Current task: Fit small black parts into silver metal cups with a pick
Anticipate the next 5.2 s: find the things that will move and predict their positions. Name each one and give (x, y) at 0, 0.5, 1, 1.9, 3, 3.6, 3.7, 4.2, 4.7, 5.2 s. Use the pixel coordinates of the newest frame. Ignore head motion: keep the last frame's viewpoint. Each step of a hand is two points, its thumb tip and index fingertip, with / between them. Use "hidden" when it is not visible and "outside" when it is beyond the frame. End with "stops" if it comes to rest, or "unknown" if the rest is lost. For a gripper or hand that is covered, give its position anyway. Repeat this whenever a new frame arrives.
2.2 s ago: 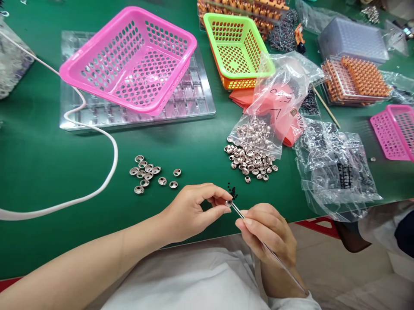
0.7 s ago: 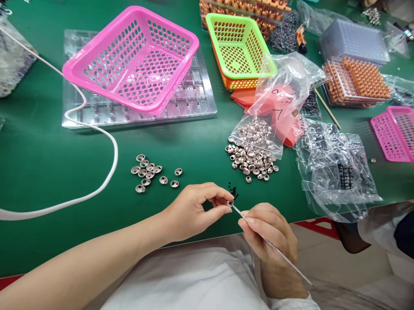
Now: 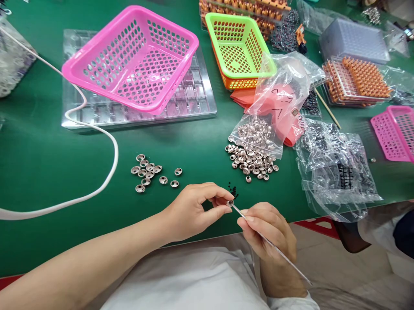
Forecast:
metal tweezers: (271, 245) (271, 244) (279, 234) (292, 216) (269, 225) (269, 227) (268, 228) (271, 229) (269, 242) (259, 244)
silver metal cup: (230, 203) (230, 203) (231, 204) (228, 199) (228, 199) (228, 199) (228, 199) (228, 199) (232, 207) (234, 213)
left hand: (229, 206)/(234, 202) (229, 207)/(234, 203) (231, 209)/(236, 206) (227, 203)/(232, 199) (227, 203)/(230, 199) (226, 203)/(231, 198) (227, 203)/(230, 198) (227, 204)/(232, 199) (231, 210)/(238, 206) (233, 215)/(240, 212)

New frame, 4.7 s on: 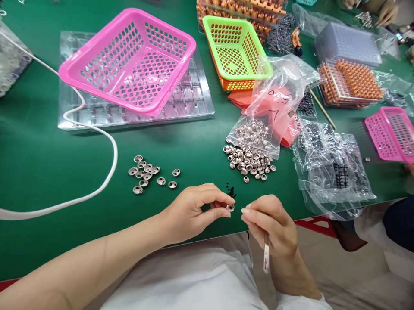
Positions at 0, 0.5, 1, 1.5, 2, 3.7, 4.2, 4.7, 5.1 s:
metal tweezers: (267, 241) (257, 243) (253, 245) (253, 246) (252, 245) (247, 239) (258, 246) (251, 241) (281, 233)
silver metal cup: (230, 207) (232, 213) (232, 216) (232, 216) (231, 216) (229, 214) (231, 215) (230, 214) (231, 210)
left hand: (229, 210)/(236, 206) (231, 215)/(238, 212) (231, 217)/(237, 216) (231, 220)/(237, 218) (230, 217)/(236, 215) (227, 213)/(234, 217) (231, 219)/(235, 217) (229, 215)/(236, 215) (231, 215)/(234, 210)
right hand: (253, 219)/(246, 215) (242, 227)/(235, 233) (243, 232)/(234, 237) (243, 235)/(235, 236) (240, 235)/(233, 234) (241, 231)/(230, 229) (246, 233)/(239, 237) (242, 232)/(231, 230) (251, 213)/(257, 210)

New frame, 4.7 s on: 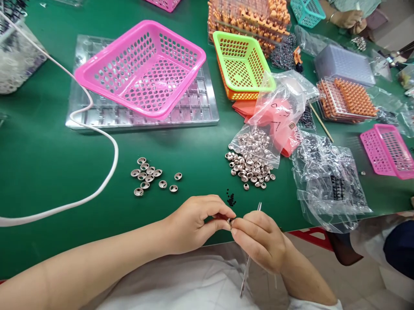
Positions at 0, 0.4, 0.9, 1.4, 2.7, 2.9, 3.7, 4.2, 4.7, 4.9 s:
metal tweezers: (250, 250) (280, 243) (274, 247) (256, 253) (261, 248) (264, 243) (274, 235) (274, 236) (276, 234) (276, 231)
left hand: (229, 222)/(236, 222) (231, 222)/(234, 217) (233, 226)/(234, 216) (231, 224)/(235, 220) (186, 190)/(193, 193) (161, 183)/(166, 187) (244, 190)/(241, 189) (241, 190)/(239, 193) (237, 190)/(242, 190) (223, 193)/(229, 192)
right hand: (241, 240)/(231, 237) (250, 221)/(258, 219) (251, 221)/(256, 222) (241, 235)/(235, 237) (248, 219)/(243, 218) (250, 216)/(247, 216) (265, 209)/(267, 207) (264, 209)/(266, 208) stops

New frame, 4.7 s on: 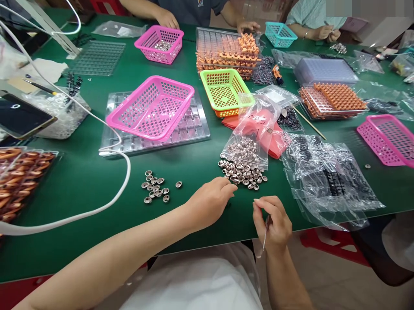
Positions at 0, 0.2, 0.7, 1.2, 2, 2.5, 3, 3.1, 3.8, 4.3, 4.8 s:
metal tweezers: (267, 229) (266, 226) (269, 207) (258, 203) (252, 200) (255, 205) (257, 206) (256, 206) (254, 207) (248, 216) (249, 220)
silver metal cup: hidden hidden hidden hidden (212, 197) (215, 198) (214, 198) (214, 197) (213, 196) (214, 203) (214, 205)
left hand: (230, 193)/(235, 192) (214, 194)/(220, 193) (211, 194)/(217, 195) (214, 197)/(216, 196) (213, 199)/(221, 193) (217, 203)/(218, 199) (215, 200)/(218, 198) (213, 200)/(219, 196) (210, 198)/(222, 195) (210, 205)/(225, 202) (211, 207)/(226, 203)
right hand: (256, 206)/(255, 203) (254, 206)/(254, 202) (254, 204)/(251, 196) (268, 197)/(248, 195) (242, 202)/(242, 196) (244, 206)/(243, 200) (244, 206)/(244, 202) (244, 207)/(243, 201) (242, 207)/(242, 203) (238, 215)/(237, 211) (236, 218)/(233, 213)

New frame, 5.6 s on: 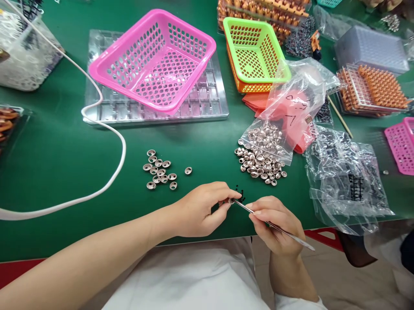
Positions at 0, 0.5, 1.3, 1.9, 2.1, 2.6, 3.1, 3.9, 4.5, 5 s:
metal tweezers: (274, 225) (275, 226) (289, 236) (260, 234) (260, 234) (266, 239) (261, 238) (264, 240) (263, 236) (262, 241)
silver metal cup: (232, 201) (232, 201) (234, 202) (236, 209) (236, 209) (238, 214) stops
left hand: (228, 202)/(244, 199) (228, 203)/(244, 200) (237, 208)/(237, 201) (240, 214)/(239, 211) (239, 214)/(239, 211) (239, 221)/(249, 214) (237, 215)/(247, 210) (241, 215)/(245, 213) (241, 215)/(245, 216) (241, 218)/(245, 217)
right hand: (253, 217)/(254, 217) (254, 218)/(256, 216) (269, 216)/(268, 211) (241, 223)/(237, 221) (242, 222)/(236, 222) (250, 223)/(245, 225) (246, 227)/(240, 228) (247, 224)/(243, 226) (246, 229)/(239, 230) (248, 235)/(240, 234)

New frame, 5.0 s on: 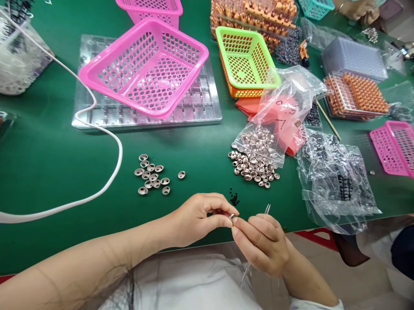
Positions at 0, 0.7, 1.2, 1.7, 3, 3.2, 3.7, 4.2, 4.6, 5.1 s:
metal tweezers: (256, 244) (253, 244) (252, 244) (253, 244) (269, 249) (261, 250) (252, 242) (248, 239) (253, 244) (254, 247)
left hand: (235, 221)/(238, 221) (232, 219)/(235, 218) (229, 215)/(233, 218) (229, 217)/(233, 218) stops
right hand: (241, 238)/(234, 237) (240, 235)/(234, 236) (241, 237)/(232, 233) (239, 237)/(232, 234) (246, 223)/(250, 225) (243, 229)/(239, 232) (240, 232)/(230, 231) (234, 227)/(227, 227) (242, 235)/(230, 228) (240, 234)/(231, 232)

